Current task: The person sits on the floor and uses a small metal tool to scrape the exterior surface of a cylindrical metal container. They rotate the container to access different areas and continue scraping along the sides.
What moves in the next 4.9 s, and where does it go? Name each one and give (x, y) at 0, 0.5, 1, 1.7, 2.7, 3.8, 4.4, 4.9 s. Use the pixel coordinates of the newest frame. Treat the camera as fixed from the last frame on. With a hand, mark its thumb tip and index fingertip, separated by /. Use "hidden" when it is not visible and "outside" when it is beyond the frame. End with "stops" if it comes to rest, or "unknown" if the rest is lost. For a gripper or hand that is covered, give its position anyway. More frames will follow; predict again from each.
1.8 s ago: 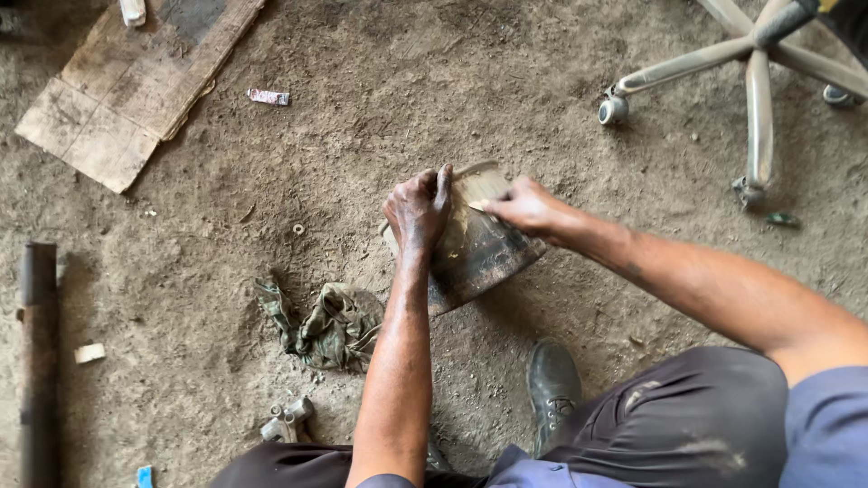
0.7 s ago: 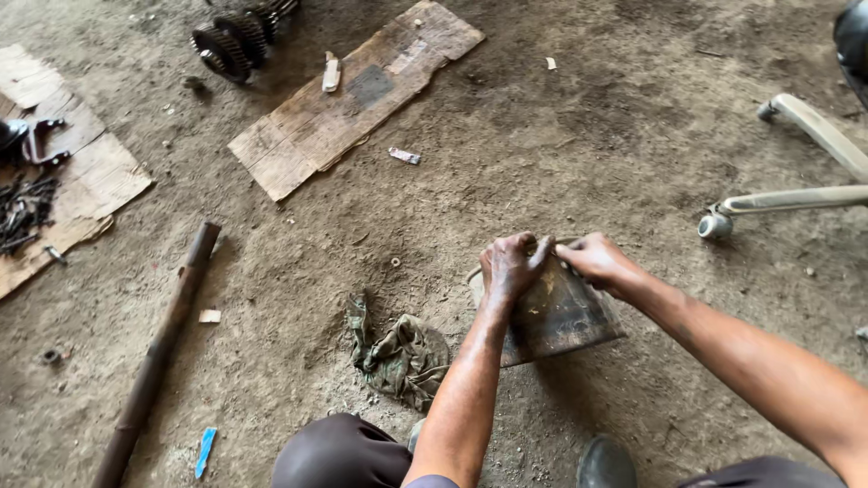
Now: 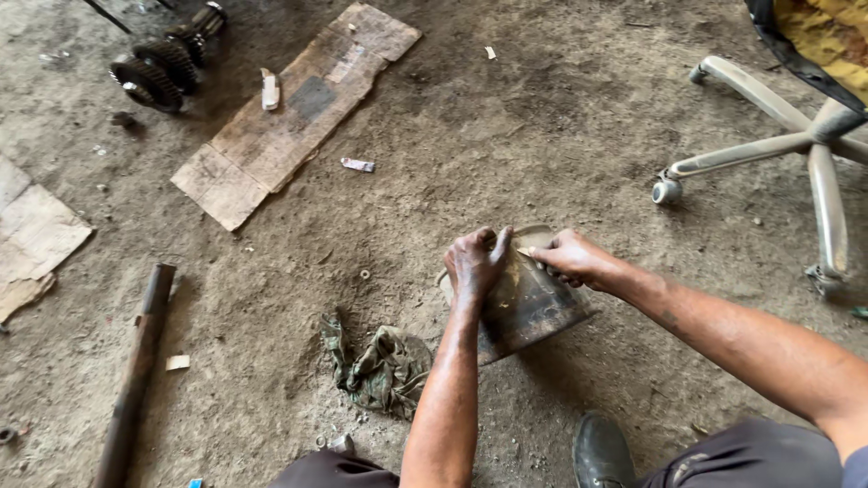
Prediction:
small metal scraper knife: (534, 253) (542, 239) (530, 240) (533, 236) (551, 231) (538, 222) stops
left hand: (509, 229)/(494, 242) (485, 219)/(483, 242) (476, 221)/(474, 255) (477, 223)/(476, 252) (483, 224)/(490, 245) (490, 218)/(489, 237) (488, 217)/(487, 240) (486, 216)/(483, 242)
right hand: (529, 250)/(542, 270) (540, 234)/(544, 251) (530, 243)/(536, 247) (528, 234)/(533, 235) (515, 232)/(518, 228) (499, 223)/(506, 220) (505, 230)/(520, 228) (508, 227)/(521, 221)

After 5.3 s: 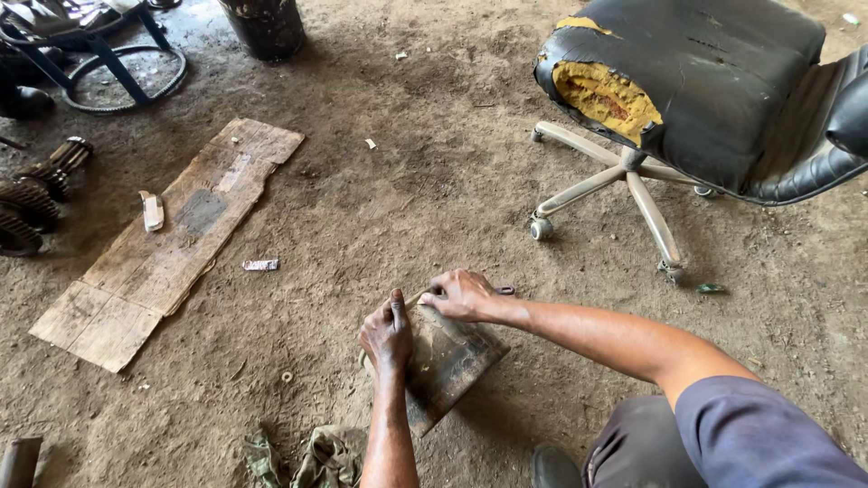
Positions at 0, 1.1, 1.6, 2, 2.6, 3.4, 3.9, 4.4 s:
small metal scraper knife: (461, 296) (457, 321) (471, 350) (442, 326) (461, 345) (440, 333) (441, 330) (443, 318)
right hand: (425, 299)/(437, 301) (459, 323)/(460, 321) (468, 350)/(480, 366) (441, 327)/(453, 340) (458, 345)/(469, 356) (436, 331)/(448, 341) (441, 332)/(447, 345) (436, 321)/(448, 332)

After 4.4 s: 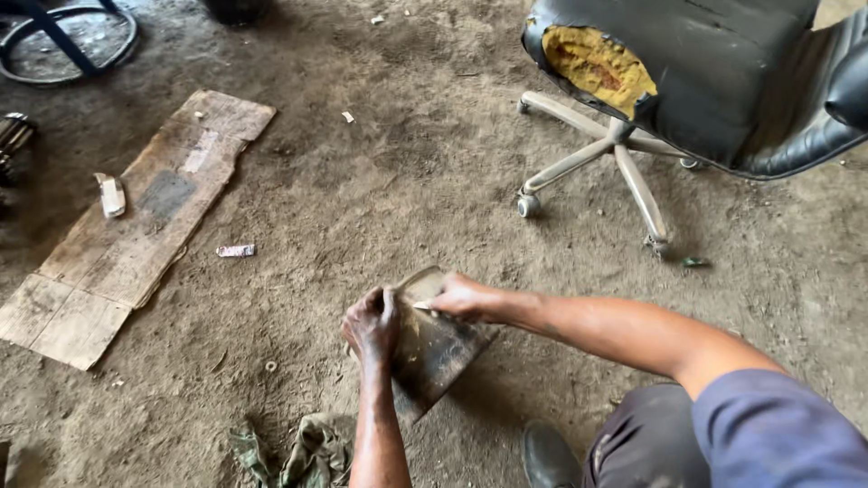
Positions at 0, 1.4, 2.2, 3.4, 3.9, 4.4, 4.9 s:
grimy cylindrical container: (430, 343) (429, 349) (432, 350) (411, 353) stops
small metal scraper knife: (429, 306) (420, 296) (428, 293) (449, 328) (418, 314) (413, 304) (407, 307)
left hand: (386, 291)/(386, 297) (401, 290)/(390, 299) (407, 290)/(401, 297) (362, 288)/(374, 318) (363, 291)/(374, 318) (359, 292)/(370, 322) (367, 292)/(378, 313)
right hand: (422, 309)/(434, 320) (417, 297)/(433, 312) (417, 295)/(439, 310) (455, 333)/(444, 316) (420, 320)/(412, 312) (418, 312)/(412, 310) (409, 313)/(406, 309)

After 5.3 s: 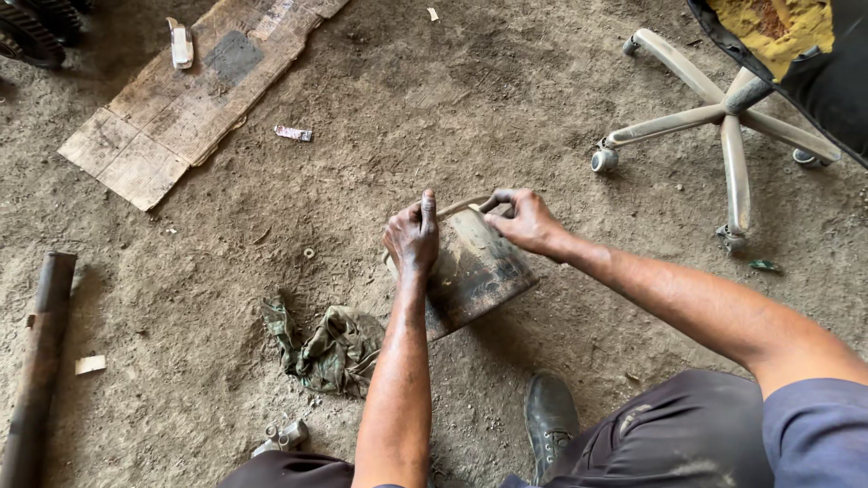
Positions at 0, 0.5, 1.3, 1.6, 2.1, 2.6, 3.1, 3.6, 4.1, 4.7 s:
grimy cylindrical container: (462, 268) (472, 267) (472, 275) (475, 270) (474, 269) (441, 268) (429, 259) (468, 232) (469, 243) (459, 249)
small metal scraper knife: (484, 213) (477, 216) (472, 222) (511, 214) (555, 305) (540, 305) (528, 313) (543, 256) (549, 225) (511, 274)
left hand: (428, 194)/(429, 229) (435, 191)/(437, 218) (440, 195)/(443, 223) (447, 201)/(445, 227) (463, 208)/(454, 212) (547, 234)/(541, 214) (481, 216)/(465, 220) (422, 201)/(427, 222) (424, 199)/(420, 219) (420, 202)/(420, 215)
right hand: (487, 220)/(482, 214) (482, 219)/(479, 215) (476, 220)/(474, 219) (513, 216)/(511, 218) (544, 275)/(544, 283) (525, 275)/(513, 285) (508, 284)/(498, 297) (527, 233)/(529, 253) (542, 223)/(540, 228) (522, 279)/(512, 271)

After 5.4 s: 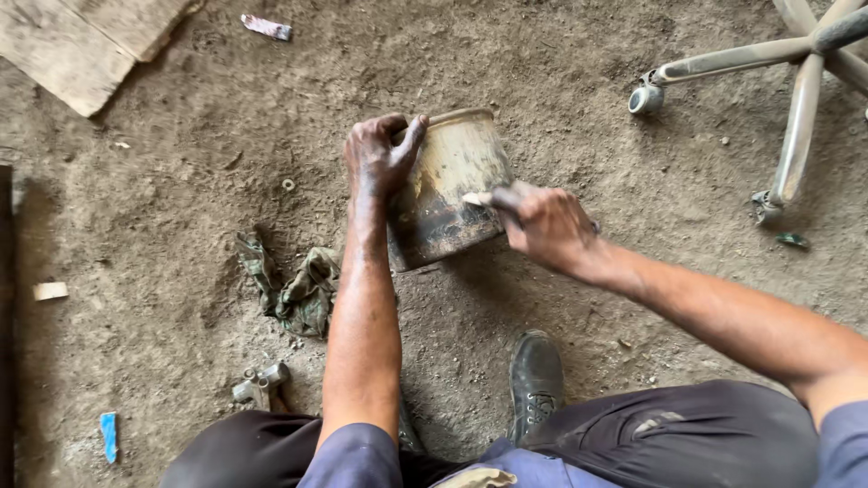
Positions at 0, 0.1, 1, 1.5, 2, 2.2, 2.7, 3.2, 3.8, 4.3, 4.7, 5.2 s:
small metal scraper knife: (491, 201) (491, 198) (495, 203) (506, 219) (505, 224) (498, 209) (506, 225) (491, 211) (512, 219) (501, 196) (506, 198) (507, 205)
left hand: (422, 120)/(414, 134) (422, 119)/(414, 128) (417, 117)/(399, 142) (415, 112)/(396, 138) (413, 112)/(394, 139) (403, 114)/(385, 148) (391, 119)/(373, 156) (396, 118)/(374, 158) (390, 118)/(367, 160) (386, 119)/(369, 161) (389, 117)/(369, 160) (379, 118)/(358, 159)
right hand: (510, 210)/(500, 201) (502, 204)/(499, 199) (507, 210)/(504, 202) (519, 228)/(510, 221) (516, 224)/(509, 218) (510, 221)/(503, 213) (515, 223)/(508, 218) (507, 225)/(499, 218) (517, 216)/(505, 212) (515, 210)/(505, 204) (518, 212)/(508, 205) (516, 213)/(509, 210)

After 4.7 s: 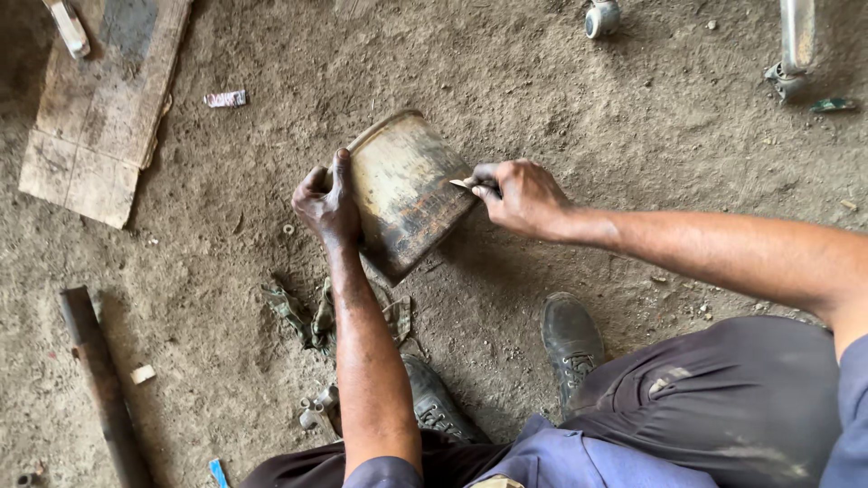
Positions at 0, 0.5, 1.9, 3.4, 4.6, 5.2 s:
grimy cylindrical container: (403, 195) (402, 192) (401, 186) (416, 174) stops
small metal scraper knife: (477, 186) (483, 191) (488, 160) (483, 138) (465, 192) (459, 161)
left hand: (339, 152)/(338, 196) (333, 155)/(331, 197) (332, 149)/(342, 185) (352, 141)/(361, 178) (352, 135)/(360, 173) (356, 128)/(363, 153)
right hand: (493, 196)/(483, 191) (492, 196)/(487, 195) (488, 167)/(484, 167) (490, 138)/(498, 151) (473, 193)/(491, 200) (466, 170)/(461, 159)

